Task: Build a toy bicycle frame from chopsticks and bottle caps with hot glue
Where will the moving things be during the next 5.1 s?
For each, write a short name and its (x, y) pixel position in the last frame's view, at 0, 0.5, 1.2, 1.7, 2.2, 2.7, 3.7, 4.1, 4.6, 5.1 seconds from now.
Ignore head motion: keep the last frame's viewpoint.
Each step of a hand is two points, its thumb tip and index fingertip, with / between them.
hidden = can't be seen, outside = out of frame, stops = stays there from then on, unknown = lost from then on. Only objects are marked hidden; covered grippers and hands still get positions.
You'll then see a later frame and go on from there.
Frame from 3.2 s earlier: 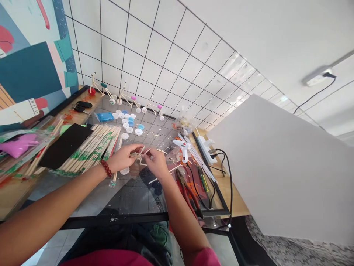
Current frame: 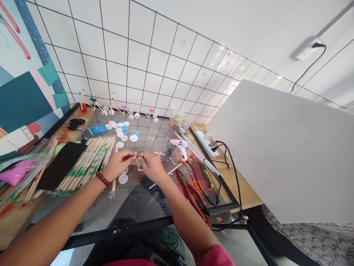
left hand: (138, 157)/(137, 157) (137, 157)/(136, 158) (137, 160)/(137, 154) (136, 161)/(138, 154) (136, 162)/(138, 155) (139, 159)/(138, 156) (136, 162)/(138, 158) (133, 163)/(135, 160) (133, 163)/(135, 161) (136, 156)/(137, 157)
right hand: (139, 158)/(137, 160) (139, 158)/(137, 161) (136, 169)/(139, 155) (149, 174)/(146, 151) (154, 164)/(150, 148) (152, 158)/(145, 147) (141, 157)/(137, 157) stops

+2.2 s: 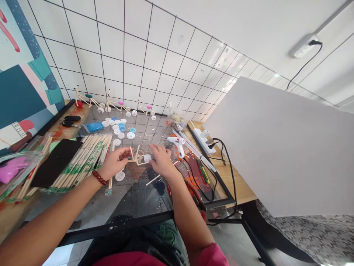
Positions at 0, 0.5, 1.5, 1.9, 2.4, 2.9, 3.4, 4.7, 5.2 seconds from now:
right hand: (151, 161)/(148, 145) (149, 155)/(142, 144) (138, 154)/(134, 155) (137, 154)/(133, 156) (138, 154)/(134, 157) (138, 154)/(134, 156) (138, 154)/(134, 158) (138, 177)/(127, 171) unknown

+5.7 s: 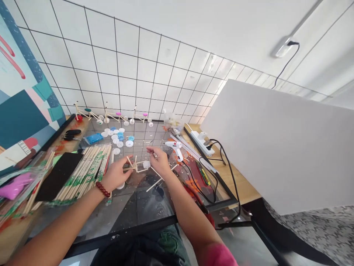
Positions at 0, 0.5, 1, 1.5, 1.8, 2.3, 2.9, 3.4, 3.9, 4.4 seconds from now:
left hand: (133, 168)/(134, 156) (132, 169)/(134, 156) (132, 169)/(134, 156) (131, 169)/(133, 155) (132, 168)/(133, 154) (133, 167)/(132, 153) (128, 170)/(132, 153) (129, 161)/(131, 155) (133, 162)/(135, 163) (132, 163)/(133, 167)
right hand: (152, 155)/(145, 150) (152, 154)/(146, 150) (147, 156)/(142, 154) (145, 161)/(138, 154) (147, 158)/(141, 152) (140, 163)/(135, 156) (148, 158)/(142, 150) (149, 156)/(142, 151) (146, 157)/(141, 153) (136, 160)/(134, 156)

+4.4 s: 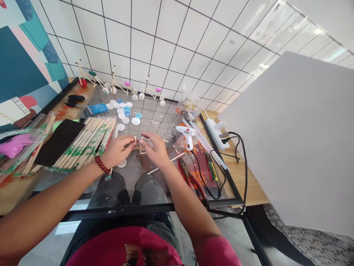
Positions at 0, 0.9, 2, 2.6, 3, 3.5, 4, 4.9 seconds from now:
right hand: (140, 140)/(139, 136) (141, 143)/(138, 145) (141, 145)/(139, 147) (140, 146)/(138, 143) (140, 143)/(139, 144) (140, 144)/(140, 145) (141, 144)/(141, 145) (147, 146)/(144, 133)

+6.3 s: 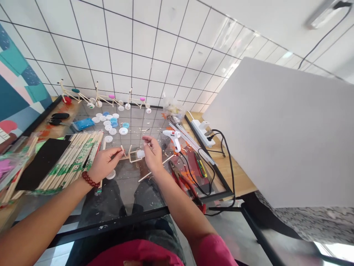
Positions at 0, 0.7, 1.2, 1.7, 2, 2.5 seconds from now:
long wooden chopstick: (165, 161) (165, 161) (152, 174) stops
short chopstick piece: hidden (150, 146) (150, 146) (148, 145) (147, 138) (141, 140)
right hand: (145, 145)/(140, 139) (171, 172)/(167, 173) (155, 162)/(153, 161) (154, 146)/(152, 146) (151, 142)/(149, 142) (140, 145)/(140, 138)

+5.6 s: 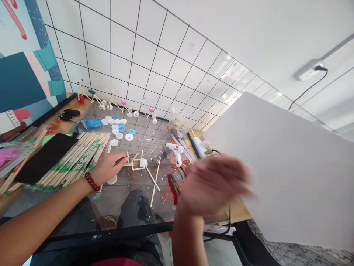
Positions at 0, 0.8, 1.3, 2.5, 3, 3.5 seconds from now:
left hand: (128, 159)/(129, 161) (129, 160)/(129, 161) (128, 162)/(131, 160) (117, 157)/(122, 142) (38, 188)/(34, 167) (93, 178)/(90, 162)
right hand: (190, 161)/(181, 149) (147, 156)/(145, 152) (149, 155)/(146, 151) (154, 153)/(150, 149) (166, 155)/(161, 148) (164, 152)/(159, 149)

